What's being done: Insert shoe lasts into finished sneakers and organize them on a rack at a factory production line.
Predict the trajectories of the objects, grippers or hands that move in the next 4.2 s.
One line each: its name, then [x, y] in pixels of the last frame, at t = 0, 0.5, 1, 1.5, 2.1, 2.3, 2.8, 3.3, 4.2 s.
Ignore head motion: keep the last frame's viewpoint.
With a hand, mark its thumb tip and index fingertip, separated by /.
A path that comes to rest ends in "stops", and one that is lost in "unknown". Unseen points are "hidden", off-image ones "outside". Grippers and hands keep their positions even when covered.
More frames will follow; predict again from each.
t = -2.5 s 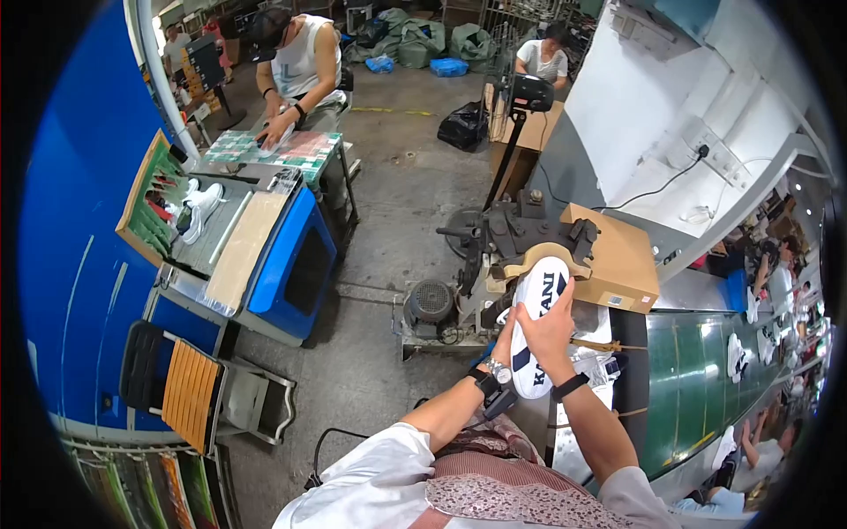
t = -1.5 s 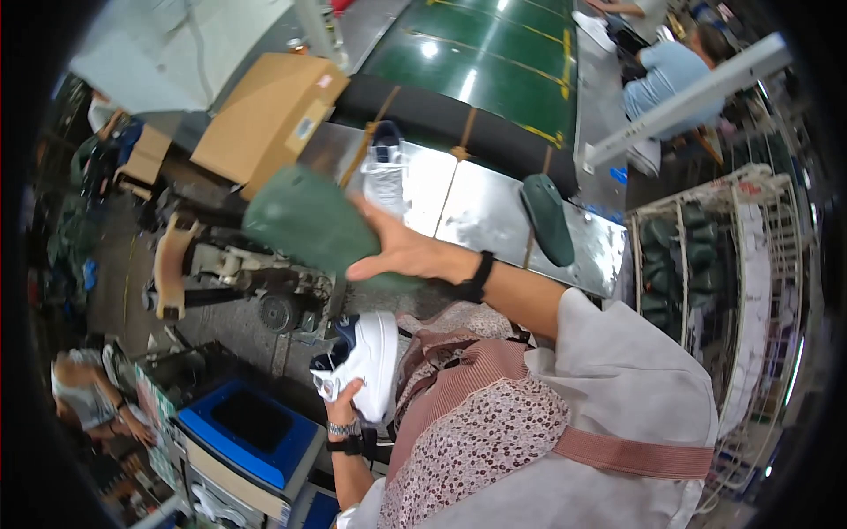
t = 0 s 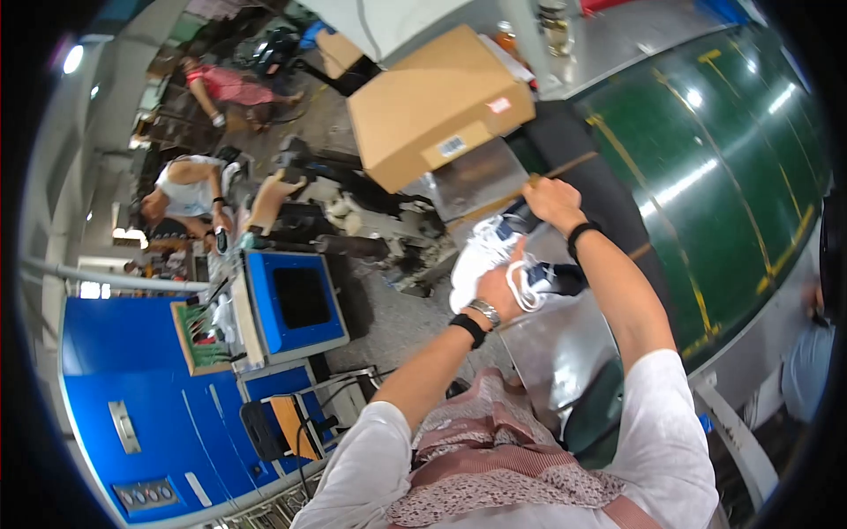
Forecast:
white and navy sneaker: [532, 283] [516, 307] [684, 273] [711, 282] stops
white and navy sneaker: [490, 243] [505, 250] [707, 194] [726, 248] stops
green shoe last: [602, 401] [602, 401] [587, 395] [602, 376] [586, 421] [577, 489] [636, 502] hidden hidden
green shoe last: [580, 426] [580, 426] [580, 426] [534, 454] [502, 514] outside outside hidden hidden
left hand: [539, 298]/[517, 238] [501, 323]/[509, 284] [670, 266]/[717, 254] [586, 413]/[597, 398] [517, 506]/[544, 499] outside outside [386, 365]/[388, 358] [229, 289]/[228, 297]
right hand: [528, 185]/[538, 191] [615, 300]/[640, 282] [571, 384]/[590, 385] [524, 429]/[539, 451] [487, 498]/[512, 499] outside outside [345, 499]/[338, 481] [314, 346]/[316, 336]

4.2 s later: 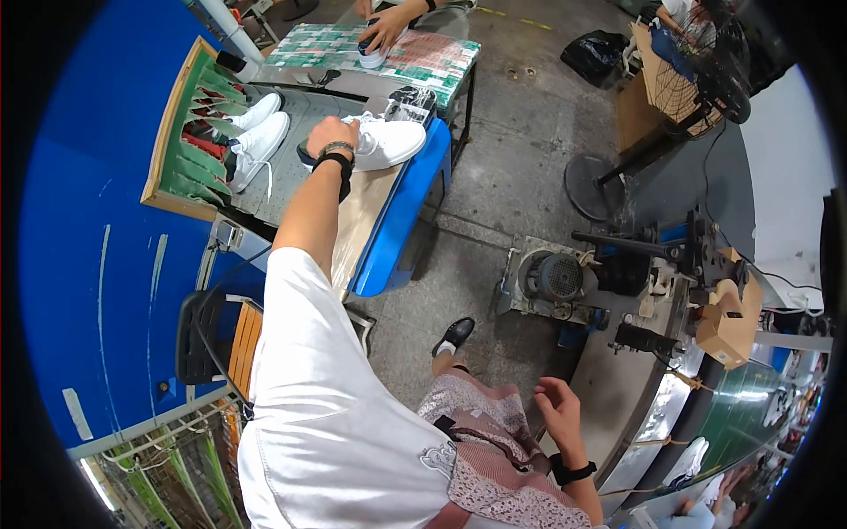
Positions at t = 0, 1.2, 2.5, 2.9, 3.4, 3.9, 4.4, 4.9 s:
white and navy sneaker: [375, 143] [680, 379] [677, 390] [659, 415] [545, 433] [643, 400] [676, 451] [677, 421]
green shoe last: hidden hidden hidden hidden [686, 412] [661, 457] [629, 483] [629, 483]
left hand: [359, 124]/[337, 128] [653, 372]/[654, 363] [661, 382]/[675, 378] [642, 409]/[646, 408] [519, 446]/[509, 429] [627, 419]/[626, 397] [653, 445]/[666, 428] [651, 433]/[670, 403]
right hand: [537, 396]/[541, 382] [696, 380]/[718, 357] [676, 395]/[717, 380] [680, 424]/[694, 405] [697, 401]/[686, 391] [651, 461]/[660, 455] [682, 473]/[688, 461] [693, 446]/[692, 437]

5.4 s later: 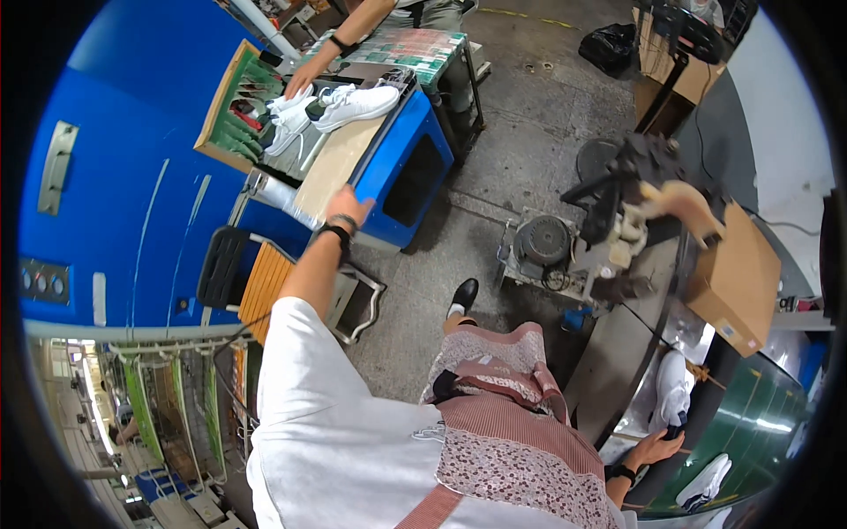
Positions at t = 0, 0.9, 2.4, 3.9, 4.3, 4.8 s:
white and navy sneaker: [355, 106] [399, 152] [659, 312] [625, 309] [529, 323] [535, 377]
green shoe last: hidden [346, 124] hidden hidden [634, 319] [698, 436]
left hand: [372, 199]/[350, 191] [397, 137]/[384, 139] [630, 310]/[638, 302] [619, 306]/[635, 319] [512, 326]/[533, 317] [529, 390]/[555, 357]
right hand: [669, 429]/[684, 431] [575, 357]/[586, 355] [640, 334]/[685, 295] [617, 327]/[676, 332] [648, 325]/[614, 303] [640, 441]/[697, 426]

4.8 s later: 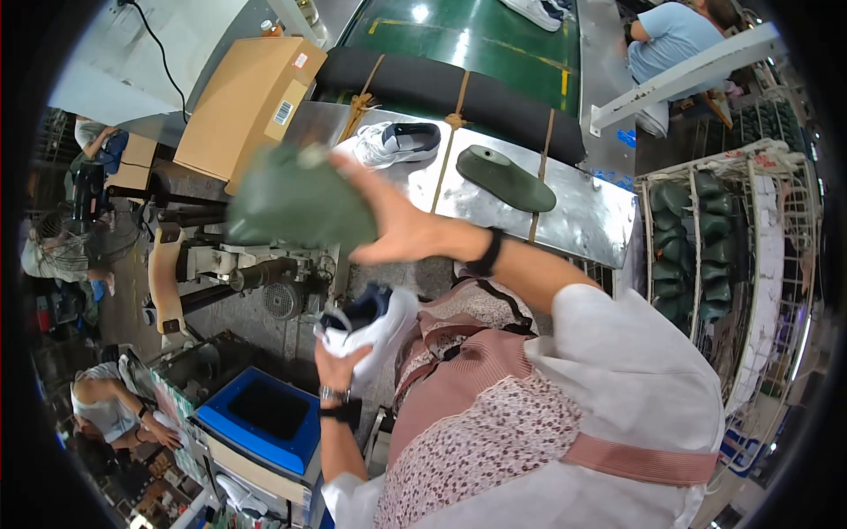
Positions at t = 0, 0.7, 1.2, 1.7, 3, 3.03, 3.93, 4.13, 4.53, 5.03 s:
white and navy sneaker: [390, 144] [390, 144] [380, 152] [416, 86] [527, 20] stops
white and navy sneaker: [371, 331] [434, 201] [393, 197] [410, 140] [515, 38] stops
green shoe last: [506, 179] [506, 179] [506, 179] [506, 179] [531, 222] [534, 226] [706, 333] [695, 325] hidden hidden
green shoe last: [299, 205] [569, 153] [558, 174] [524, 161] [494, 197] [498, 202] [692, 304] [695, 304] hidden hidden
left hand: [371, 349]/[340, 323] [445, 214]/[415, 178] [394, 208]/[385, 153] [422, 139]/[426, 98] [504, 196]/[493, 193] [504, 200]/[495, 195] [692, 354]/[707, 344] [651, 346]/[659, 333] [396, 358]/[382, 352] [224, 480]/[229, 491]
right hand: [361, 254]/[337, 160] [493, 166]/[488, 141] [524, 189]/[530, 160] [496, 177]/[506, 150] [516, 216]/[522, 240] [517, 220]/[524, 244] [713, 339]/[711, 342] [710, 333]/[705, 342] [617, 280]/[630, 265] [456, 377]/[452, 355]

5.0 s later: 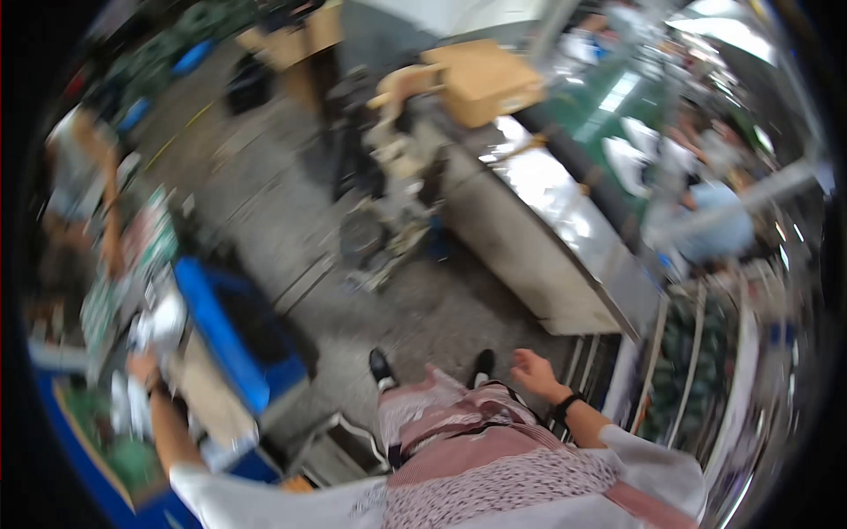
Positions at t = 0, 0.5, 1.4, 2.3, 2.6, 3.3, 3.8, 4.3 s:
white and navy sneaker: [161, 324] [178, 321] [519, 189] [489, 172] [485, 172] [502, 199] [449, 319] [530, 222]
green shoe last: hidden hidden [480, 162] hidden hidden hidden [454, 181] [583, 190]
left hand: [148, 341]/[141, 357] [160, 320]/[154, 329] [497, 212]/[484, 200] [465, 198]/[464, 186] [461, 184]/[484, 173] [471, 203]/[489, 200] [466, 347]/[436, 318] [556, 247]/[512, 223]
right hand: [515, 371]/[518, 351] [507, 372]/[514, 358] [525, 164]/[519, 144] [469, 162]/[475, 113] [472, 168]/[487, 128] [507, 191]/[528, 152] [485, 156]/[457, 170] [596, 190]/[584, 182]

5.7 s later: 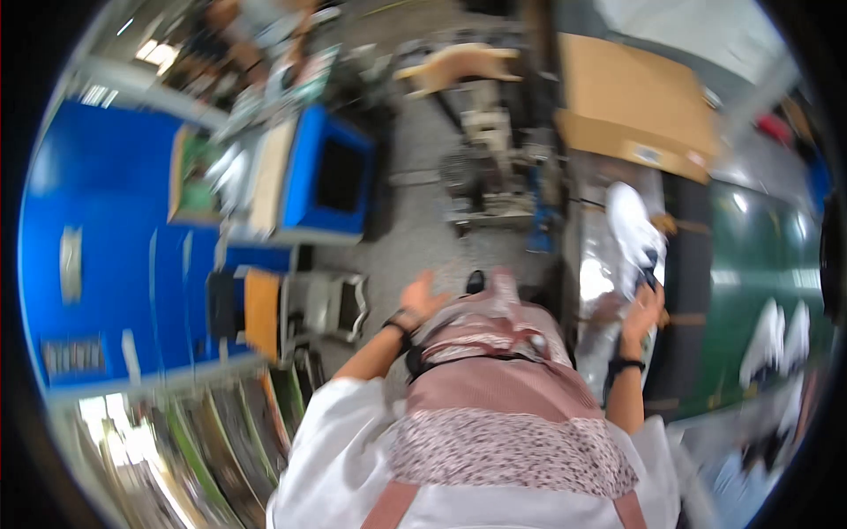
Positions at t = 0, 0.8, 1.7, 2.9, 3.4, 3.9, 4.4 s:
white and navy sneaker: [634, 238] [616, 232] stops
white and navy sneaker: hidden [256, 137] hidden [477, 183] [469, 165] [457, 181] [469, 204]
left hand: [444, 297]/[428, 272] [328, 215]/[317, 204] [370, 139]/[374, 127] [483, 195]/[484, 183] [496, 190]/[503, 181] [470, 176]/[517, 173] [456, 200]/[502, 206]
right hand: [641, 288]/[644, 282] [525, 277]/[529, 260] [445, 342]/[455, 340] [491, 160]/[545, 131] [465, 143]/[516, 106] [464, 171]/[510, 137] [445, 205]/[507, 170]

